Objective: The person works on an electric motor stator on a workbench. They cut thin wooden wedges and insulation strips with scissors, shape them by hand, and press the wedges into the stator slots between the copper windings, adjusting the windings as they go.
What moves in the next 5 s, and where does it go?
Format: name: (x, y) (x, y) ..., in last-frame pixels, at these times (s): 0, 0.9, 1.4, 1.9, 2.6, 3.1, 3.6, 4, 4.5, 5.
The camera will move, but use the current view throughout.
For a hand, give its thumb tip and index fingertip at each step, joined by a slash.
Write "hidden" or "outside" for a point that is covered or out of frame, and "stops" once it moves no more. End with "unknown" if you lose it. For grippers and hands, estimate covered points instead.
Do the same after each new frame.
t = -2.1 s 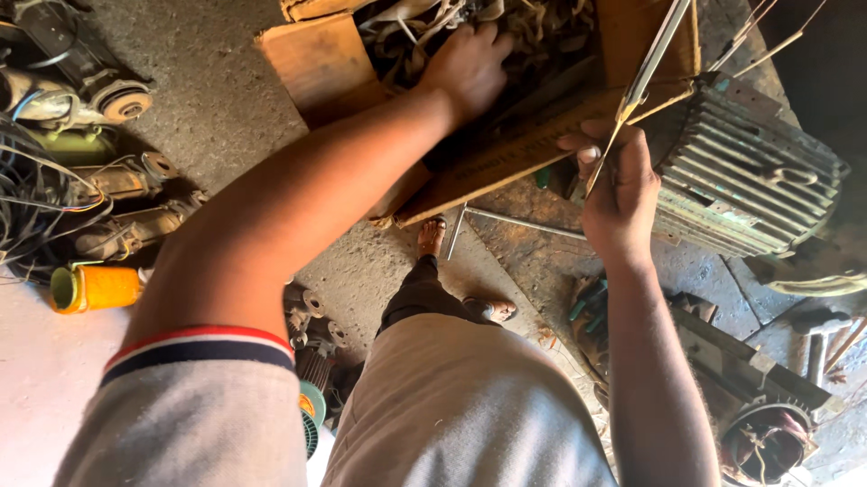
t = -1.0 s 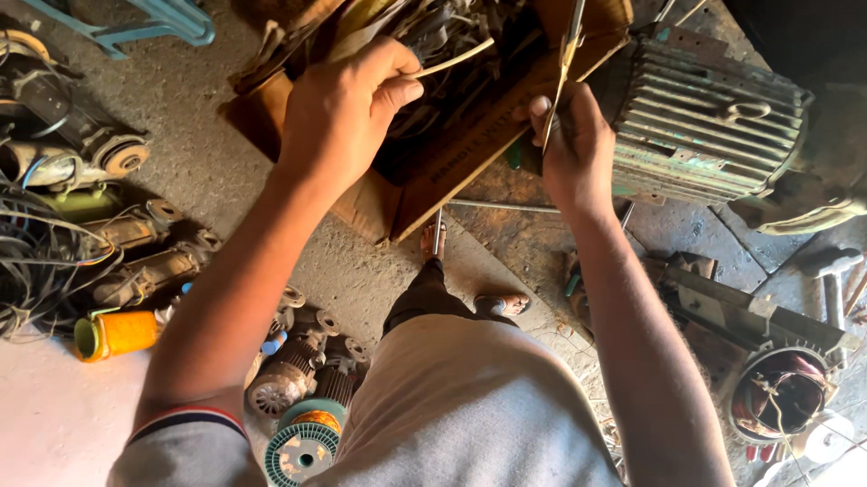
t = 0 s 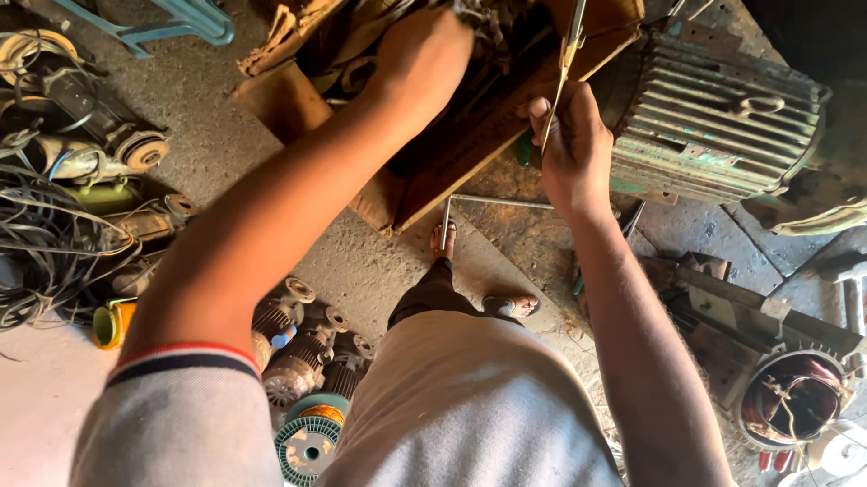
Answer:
brass-handled scissors: (569, 51) (569, 45) (575, 282) outside (765, 427) stops
cream insulation sleeve: hidden (409, 58) (384, 109) (605, 269) (739, 460) outside outside outside (755, 410) (737, 396)
yellow cardboard box: (433, 88) (433, 88) (383, 53) (588, 253) stops
left hand: (443, 40)/(439, 55) (424, 89)/(422, 35) (393, 80)/(403, 54) (679, 328)/(668, 306) outside outside outside outside (799, 457)/(834, 445) (791, 430)/(812, 432)
right hand: (538, 99)/(544, 103) (542, 91)/(537, 90) (590, 324)/(585, 305) outside outside outside outside outside (809, 484)/outside (747, 453)/(779, 455)

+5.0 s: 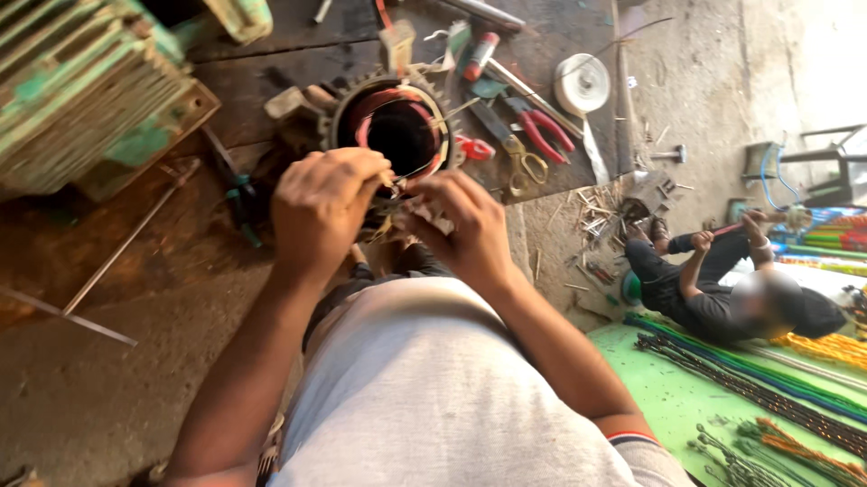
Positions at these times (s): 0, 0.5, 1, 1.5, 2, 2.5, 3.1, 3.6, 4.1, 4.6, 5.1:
cream insulation sleeve: (390, 179) (378, 173) (348, 148) (357, 156) (367, 166) (363, 180) stops
dark flat knife blade: hidden (471, 182) (459, 174) (514, 186) (536, 188) (386, 241) (364, 257) (359, 252) (351, 253) (374, 233) (399, 211)
left hand: (383, 174)/(381, 162) (391, 159)/(386, 150) (374, 141)/(364, 131) (380, 151)/(360, 154) (376, 206)/(378, 195) (361, 275)/(361, 272) (333, 272)/(333, 269) (295, 256)/(311, 257) (288, 257)/(304, 257) (321, 275)/(317, 271) (353, 264)/(368, 257)
right hand: (407, 219)/(418, 194) (482, 204)/(483, 190) (466, 191)/(472, 176) (525, 212)/(523, 209) (533, 214)/(524, 204) (418, 253)/(410, 236) (386, 260)/(374, 244) (375, 256)/(369, 237) (367, 261)/(365, 248) (364, 264)/(361, 252) (408, 236)/(405, 223)

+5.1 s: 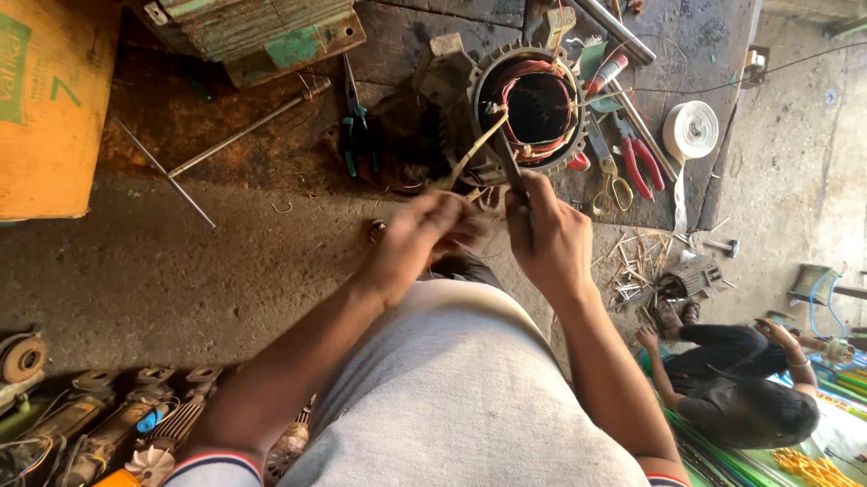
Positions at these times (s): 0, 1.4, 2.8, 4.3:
dark flat knife blade: (512, 173) (476, 179) (471, 163) (461, 183)
left hand: (453, 208)/(466, 208) (448, 220)/(455, 219) (414, 206)/(410, 204) (408, 208)/(411, 205)
right hand: (512, 200)/(513, 187) (480, 206)/(484, 204) (471, 202)/(477, 210) (469, 209)/(473, 203)

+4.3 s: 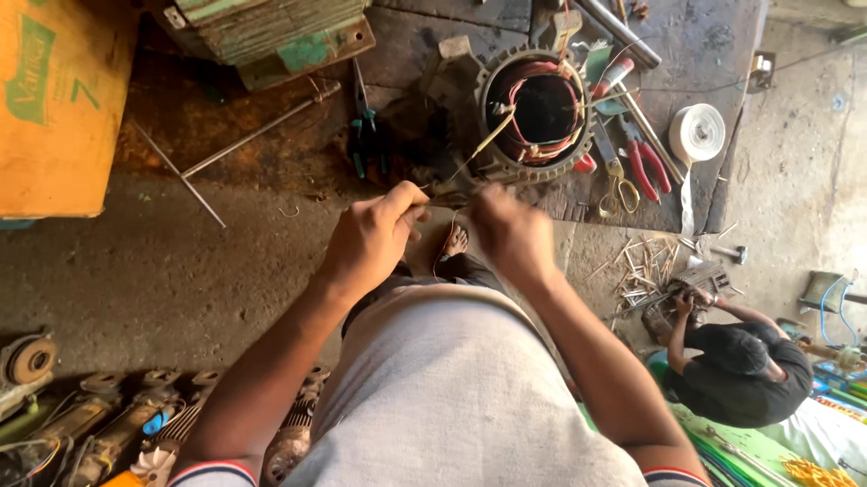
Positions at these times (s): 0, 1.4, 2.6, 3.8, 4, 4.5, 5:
dark flat knife blade: (469, 183) (470, 174) (443, 198) (440, 198) (497, 159) (450, 206) (466, 184)
left hand: (416, 207)/(419, 204) (401, 205)/(412, 193) (433, 212)/(436, 210) (432, 207)/(432, 205) (444, 206)/(448, 201) (415, 203)/(416, 200) (414, 193)/(429, 181)
right hand: (477, 209)/(480, 203) (474, 211)/(480, 201) (460, 219)/(476, 217) (455, 218)/(465, 215) (495, 192)/(501, 187) (458, 221)/(470, 216) (481, 204)/(490, 200)

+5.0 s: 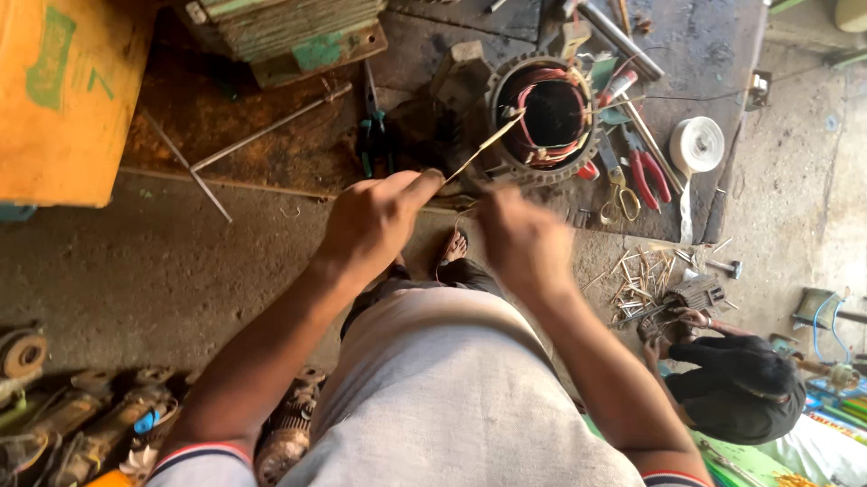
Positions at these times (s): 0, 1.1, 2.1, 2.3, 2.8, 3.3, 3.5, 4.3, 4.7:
dark flat knife blade: (474, 184) (503, 169) (467, 178) (481, 157) (471, 167) (468, 172) (477, 158) (443, 194) (468, 212)
left hand: (424, 191)/(439, 179) (460, 203)/(466, 207) (418, 198)/(419, 193) (420, 204)/(426, 195) (422, 190)/(432, 180) (409, 194)/(421, 187) (420, 200)/(423, 200) (413, 200)/(420, 192) (402, 203)/(404, 188)
right hand: (488, 204)/(498, 200) (503, 196)/(508, 189) (463, 205)/(477, 207) (472, 203)/(480, 203) (482, 196)/(487, 179) (460, 204)/(472, 202) (466, 201)/(476, 200) (459, 215)/(470, 206) (507, 237)/(514, 231)

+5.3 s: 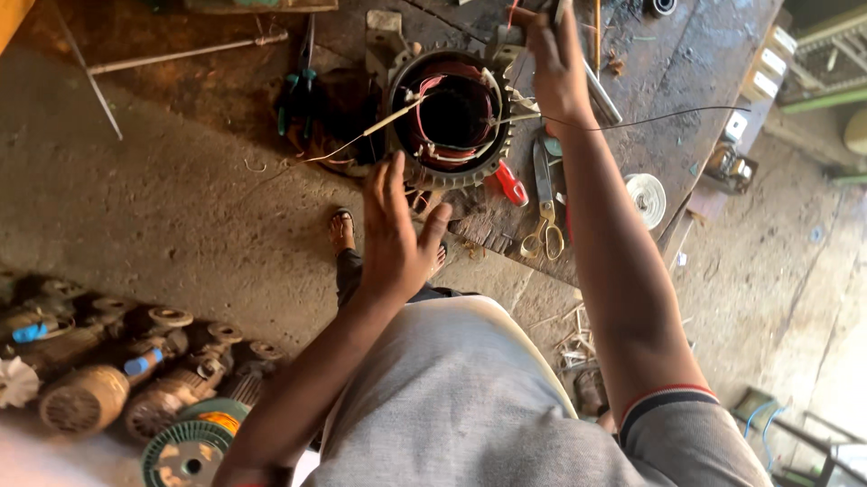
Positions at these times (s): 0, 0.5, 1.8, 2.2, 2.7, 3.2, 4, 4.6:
motor stator with copper windings: (450, 116) (471, 120) (445, 102) stops
dark flat knife blade: (558, 14) (580, 116) hidden hidden hidden hidden (409, 171) (410, 180)
left hand: (446, 212)/(398, 159) (415, 125)/(404, 76) (360, 233)/(359, 230) (353, 230)/(347, 231) (347, 233)/(337, 235) (344, 232)/(353, 214) (355, 240)/(360, 238) (351, 244)/(358, 216)
right hand: (538, 20)/outside (564, 127)/(565, 107) (414, 223)/(423, 219) (401, 230)/(416, 228) (402, 223)/(406, 223) (402, 214)/(409, 209) (408, 213)/(422, 211) (414, 208)/(429, 209)

